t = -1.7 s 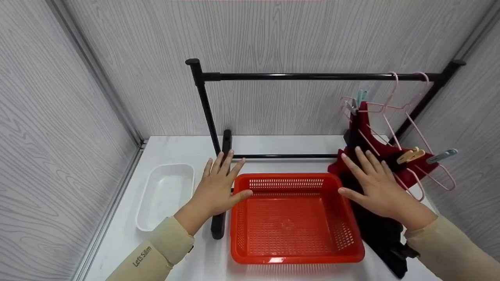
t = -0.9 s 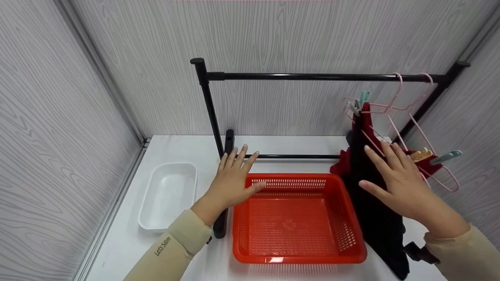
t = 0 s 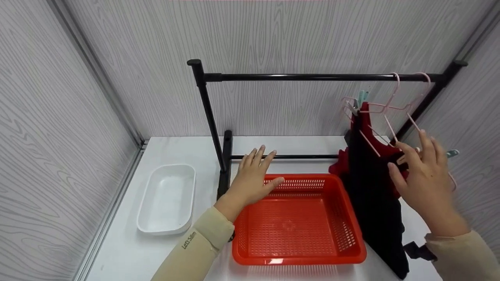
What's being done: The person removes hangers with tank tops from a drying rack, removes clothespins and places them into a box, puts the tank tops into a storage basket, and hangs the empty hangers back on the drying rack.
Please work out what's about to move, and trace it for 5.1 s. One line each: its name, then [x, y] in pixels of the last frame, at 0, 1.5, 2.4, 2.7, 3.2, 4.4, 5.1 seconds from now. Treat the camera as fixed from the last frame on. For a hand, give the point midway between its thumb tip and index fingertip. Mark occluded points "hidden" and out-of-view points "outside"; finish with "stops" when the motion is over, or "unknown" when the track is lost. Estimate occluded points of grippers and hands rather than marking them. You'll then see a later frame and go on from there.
pink wire hanger: [384, 119] [385, 119] [384, 117] [389, 116] [386, 116] [367, 123] [364, 124]
black tank top: [373, 194] [374, 194] [372, 190] [373, 188] [368, 185] stops
gray clothespin: [355, 106] [355, 106] [348, 99] [350, 94] [343, 93] [313, 105] [308, 108]
yellow clothespin: hidden [418, 155] [418, 152] [423, 151] [427, 150] [423, 155] [419, 155]
left hand: [276, 161] [291, 159] [300, 158] [300, 156] [304, 151] [315, 158] [332, 174]
right hand: [391, 150] [404, 157] [405, 156] [409, 156] [412, 155] [410, 161] [406, 160]

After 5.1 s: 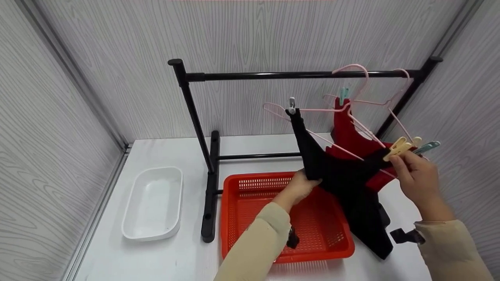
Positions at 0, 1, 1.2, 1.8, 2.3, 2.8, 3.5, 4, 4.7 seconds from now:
pink wire hanger: [346, 119] [360, 109] [356, 109] [350, 108] [347, 111] [346, 114] [352, 110] [348, 113] hidden
black tank top: [348, 178] [338, 165] [330, 164] [330, 174] [332, 176] [332, 176] [329, 166] [319, 157] hidden
gray clothespin: [291, 105] [300, 83] [296, 84] [291, 88] [290, 94] [290, 96] [293, 90] [290, 94] hidden
yellow clothespin: [398, 148] [406, 142] [403, 142] [398, 142] [396, 145] [394, 147] [396, 146] [394, 147] hidden
left hand: [318, 170] [309, 138] [305, 134] [300, 166] [305, 177] [319, 185] [310, 168] [306, 156] unknown

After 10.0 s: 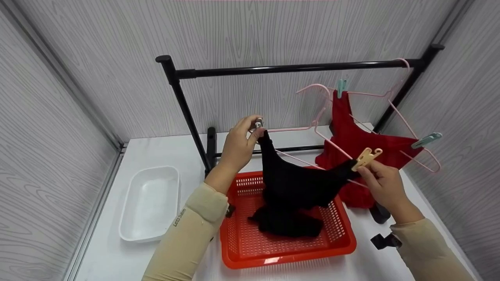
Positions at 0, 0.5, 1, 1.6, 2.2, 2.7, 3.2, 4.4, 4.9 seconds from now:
gray clothespin: [259, 125] [257, 126] [253, 126] [244, 127] [215, 136] [189, 150] [169, 165] [162, 201] [167, 209]
left hand: [261, 120] [259, 120] [254, 119] [245, 122] [217, 131] [190, 146] [171, 161] [162, 194] [165, 204]

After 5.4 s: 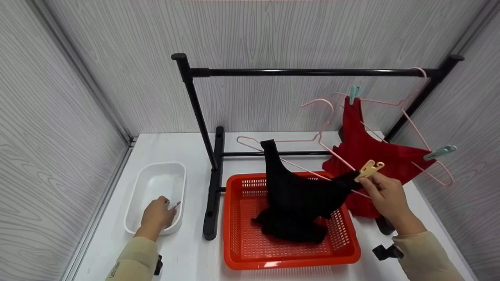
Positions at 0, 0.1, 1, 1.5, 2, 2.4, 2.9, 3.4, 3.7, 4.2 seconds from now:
pink wire hanger: [317, 149] [317, 149] [316, 149] [315, 150] [315, 150] [315, 149] [313, 149] [310, 150] [308, 149] [305, 147]
black tank top: [300, 198] [300, 198] [300, 199] [300, 199] [300, 200] [300, 200] [300, 200] [299, 199] [300, 202] [306, 210]
yellow clothespin: [369, 170] [369, 170] [368, 170] [367, 170] [367, 171] [366, 171] [365, 171] [361, 171] [358, 170] [356, 170]
left hand: [168, 202] [168, 203] [167, 201] [169, 188] [183, 180] [203, 169] [234, 158] [275, 151] [299, 151] [334, 152]
right hand: [355, 176] [355, 176] [355, 177] [354, 177] [354, 177] [354, 177] [352, 177] [348, 177] [346, 177] [344, 176]

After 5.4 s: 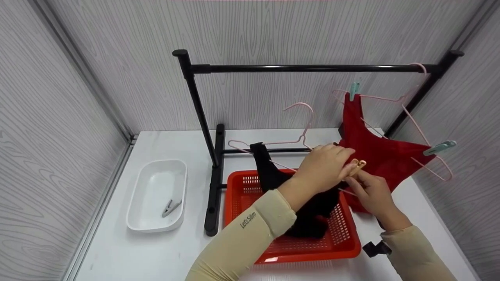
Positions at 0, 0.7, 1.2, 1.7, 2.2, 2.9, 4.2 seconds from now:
black tank top: [311, 208] [312, 208] [311, 208] [311, 208] [310, 207] [309, 205] [299, 203]
yellow clothespin: [356, 167] [358, 167] [357, 168] [355, 166] [354, 163] [347, 158] [297, 156]
left hand: [350, 154] [353, 162] [351, 165] [352, 164] [353, 161] [349, 154] [298, 153]

